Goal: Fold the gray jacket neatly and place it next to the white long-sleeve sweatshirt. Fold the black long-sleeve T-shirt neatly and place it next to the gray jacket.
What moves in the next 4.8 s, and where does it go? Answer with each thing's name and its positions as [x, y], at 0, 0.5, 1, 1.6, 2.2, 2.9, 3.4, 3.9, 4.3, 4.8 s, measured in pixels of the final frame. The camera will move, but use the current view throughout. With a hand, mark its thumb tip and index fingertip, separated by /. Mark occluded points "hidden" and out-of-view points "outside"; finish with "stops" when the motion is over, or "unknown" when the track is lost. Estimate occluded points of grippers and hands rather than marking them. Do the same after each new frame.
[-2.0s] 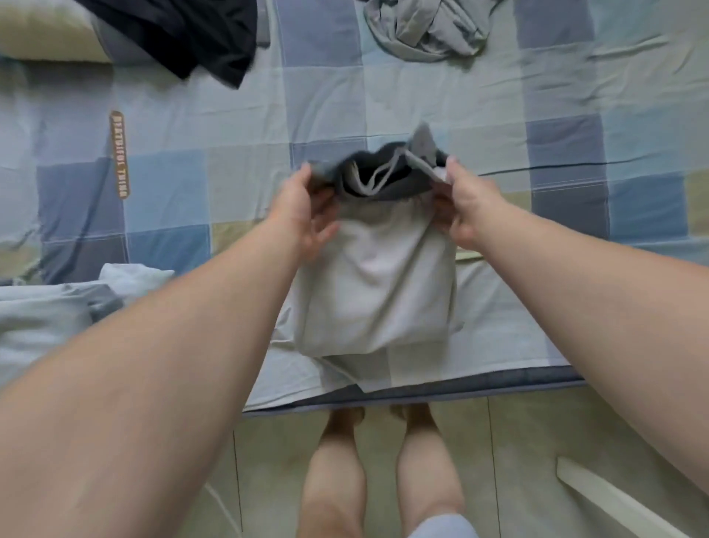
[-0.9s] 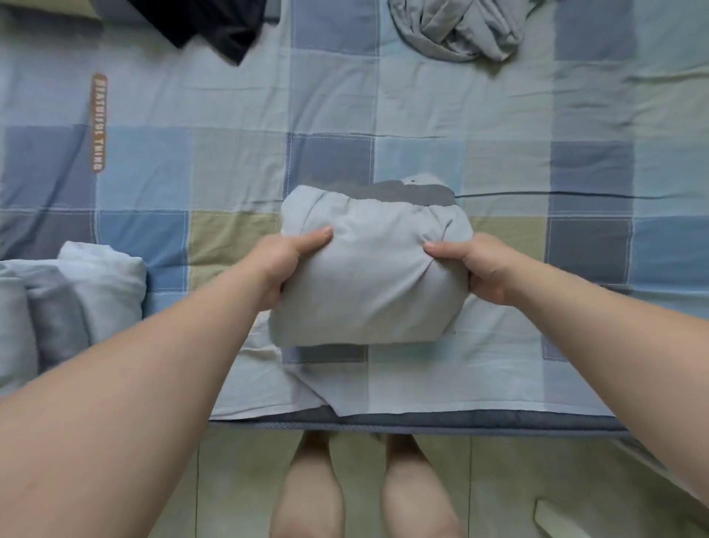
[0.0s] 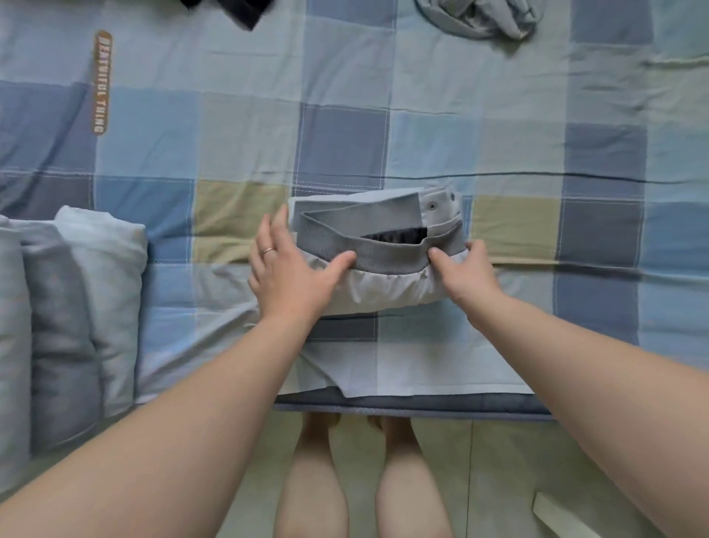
light gray jacket with dark gray ribbed hem: [377, 253] [375, 243] [218, 181] outside outside outside outside outside outside hidden
left hand: [349, 252]/[281, 208] [351, 225]/[316, 235] outside/[108, 214] outside outside outside outside unknown
right hand: [427, 246]/[452, 245] [411, 231]/[417, 233] [286, 131]/[320, 114] outside outside outside outside unknown

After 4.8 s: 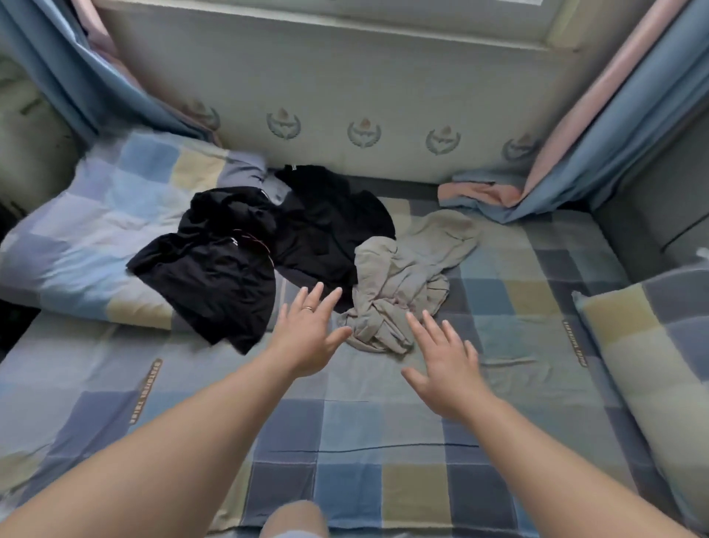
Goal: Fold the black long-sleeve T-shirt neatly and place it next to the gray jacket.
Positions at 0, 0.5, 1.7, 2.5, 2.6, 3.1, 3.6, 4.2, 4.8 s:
black long-sleeve T-shirt: [211, 264] [211, 264] [229, 272] outside outside outside outside outside outside
left hand: [349, 323]/[339, 284] [264, 318]/[258, 288] [270, 255]/[265, 267] unknown
right hand: [404, 362]/[410, 308] [311, 319]/[312, 291] [304, 292]/[292, 295] unknown

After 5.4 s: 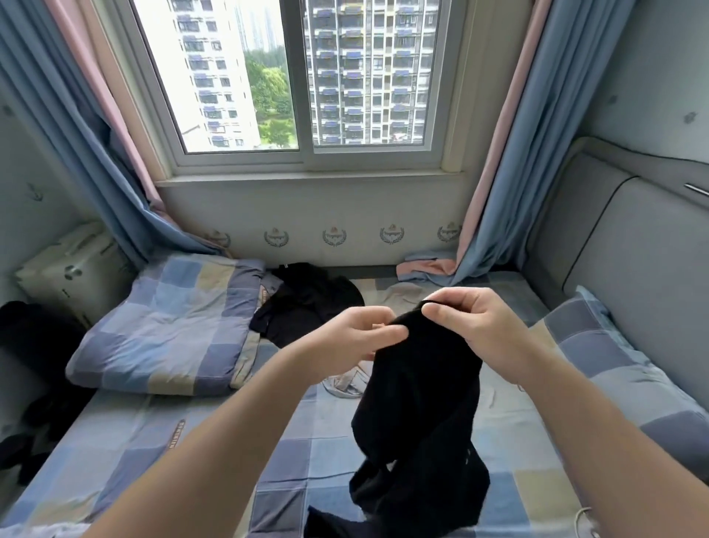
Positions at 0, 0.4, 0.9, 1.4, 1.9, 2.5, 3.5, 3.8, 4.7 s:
black long-sleeve T-shirt: [419, 427] [403, 410] [399, 408] [407, 435] [400, 412] [394, 422] [365, 414] [363, 444] [418, 522]
left hand: [408, 329]/[398, 343] [353, 249]/[361, 266] [393, 336]/[390, 330] [435, 370]/[402, 328] [383, 341]/[378, 358] [334, 274]/[322, 288] [378, 284]/[388, 290] [325, 377]/[318, 381] [429, 457]/[430, 455]
right hand: [422, 308]/[414, 315] [460, 356]/[470, 367] [448, 319]/[430, 324] [428, 258]/[427, 270] [453, 263]/[442, 265] [417, 351]/[407, 363] [405, 392]/[401, 402] [435, 371]/[444, 398] [443, 384]/[432, 396]

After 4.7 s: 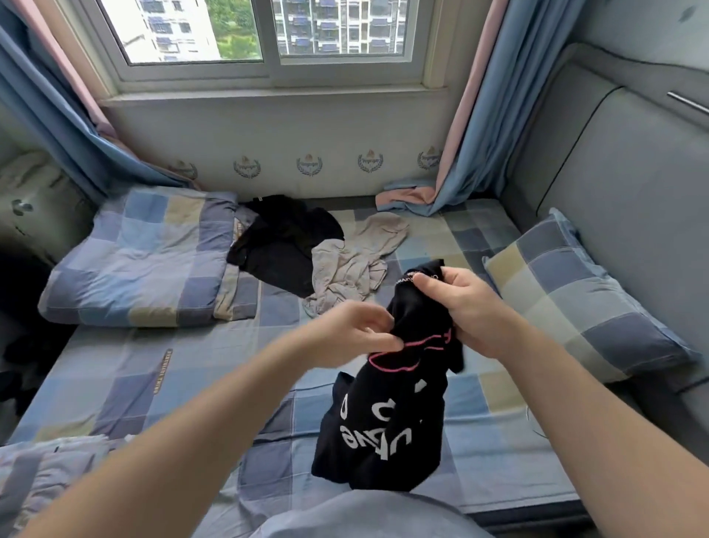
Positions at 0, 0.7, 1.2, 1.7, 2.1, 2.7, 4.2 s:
black long-sleeve T-shirt: [388, 394] [345, 348] [366, 360] [405, 347] [340, 359] [392, 368] [250, 290]
left hand: [399, 343]/[399, 341] [365, 247]/[362, 263] [311, 239]/[303, 244] [358, 271]/[343, 287] [355, 215]/[355, 232] [390, 318]/[384, 287] [50, 138]/[72, 141]
right hand: [412, 277]/[402, 290] [380, 329]/[397, 297] [419, 268]/[411, 282] [449, 227]/[452, 231] [363, 331]/[357, 323] [410, 255]/[391, 268] [308, 111]/[302, 124]

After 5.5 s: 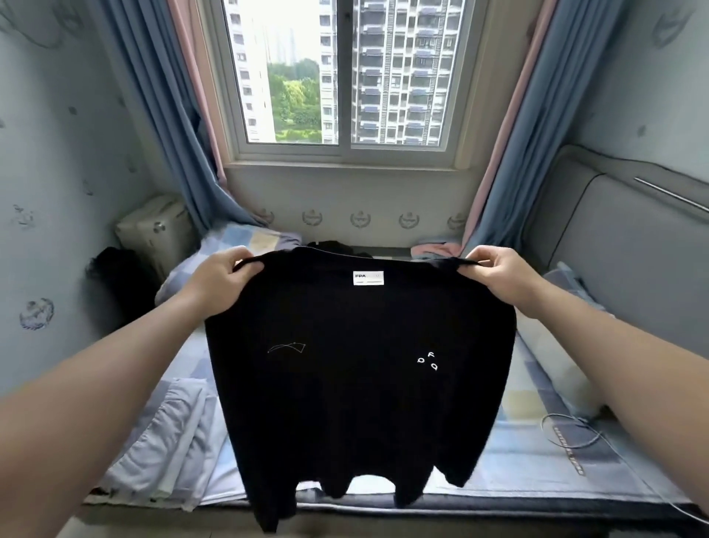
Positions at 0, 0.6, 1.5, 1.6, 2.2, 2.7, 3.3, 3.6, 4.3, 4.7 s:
black long-sleeve T-shirt: [360, 377] [386, 364] [367, 405] [367, 405] [367, 405] [363, 419] [362, 422] [368, 417] [360, 419] [358, 423]
left hand: [262, 264]/[259, 272] [320, 255]/[317, 260] [354, 339]/[347, 327] [360, 352]/[355, 340] [359, 494]/[354, 460] [332, 485]/[338, 480] [430, 492]/[426, 473] [431, 481]/[432, 482] [401, 489]/[403, 479] [390, 488]/[397, 488]
right hand: [457, 268]/[462, 274] [448, 251]/[450, 260] [388, 340]/[397, 330] [391, 351]/[398, 340] [414, 482]/[409, 458] [437, 485]/[434, 483] [459, 468]/[463, 458] [464, 464]/[465, 466] [438, 496]/[433, 476] [453, 491]/[450, 490]

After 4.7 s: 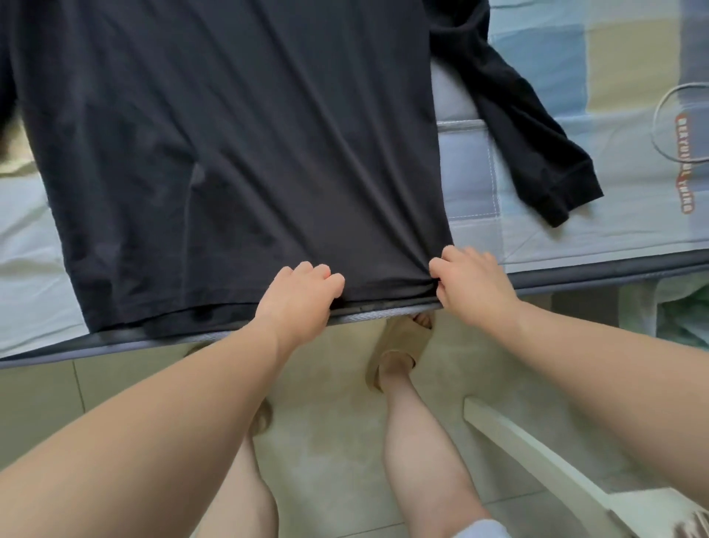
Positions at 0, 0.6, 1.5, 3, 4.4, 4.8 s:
black long-sleeve T-shirt: [244, 144] [242, 138] [211, 154] outside outside outside
left hand: [319, 292]/[333, 286] [95, 326]/[104, 293] [37, 340]/[41, 329] outside outside outside
right hand: [442, 279]/[437, 274] [229, 323]/[218, 291] [199, 314]/[200, 313] outside outside outside

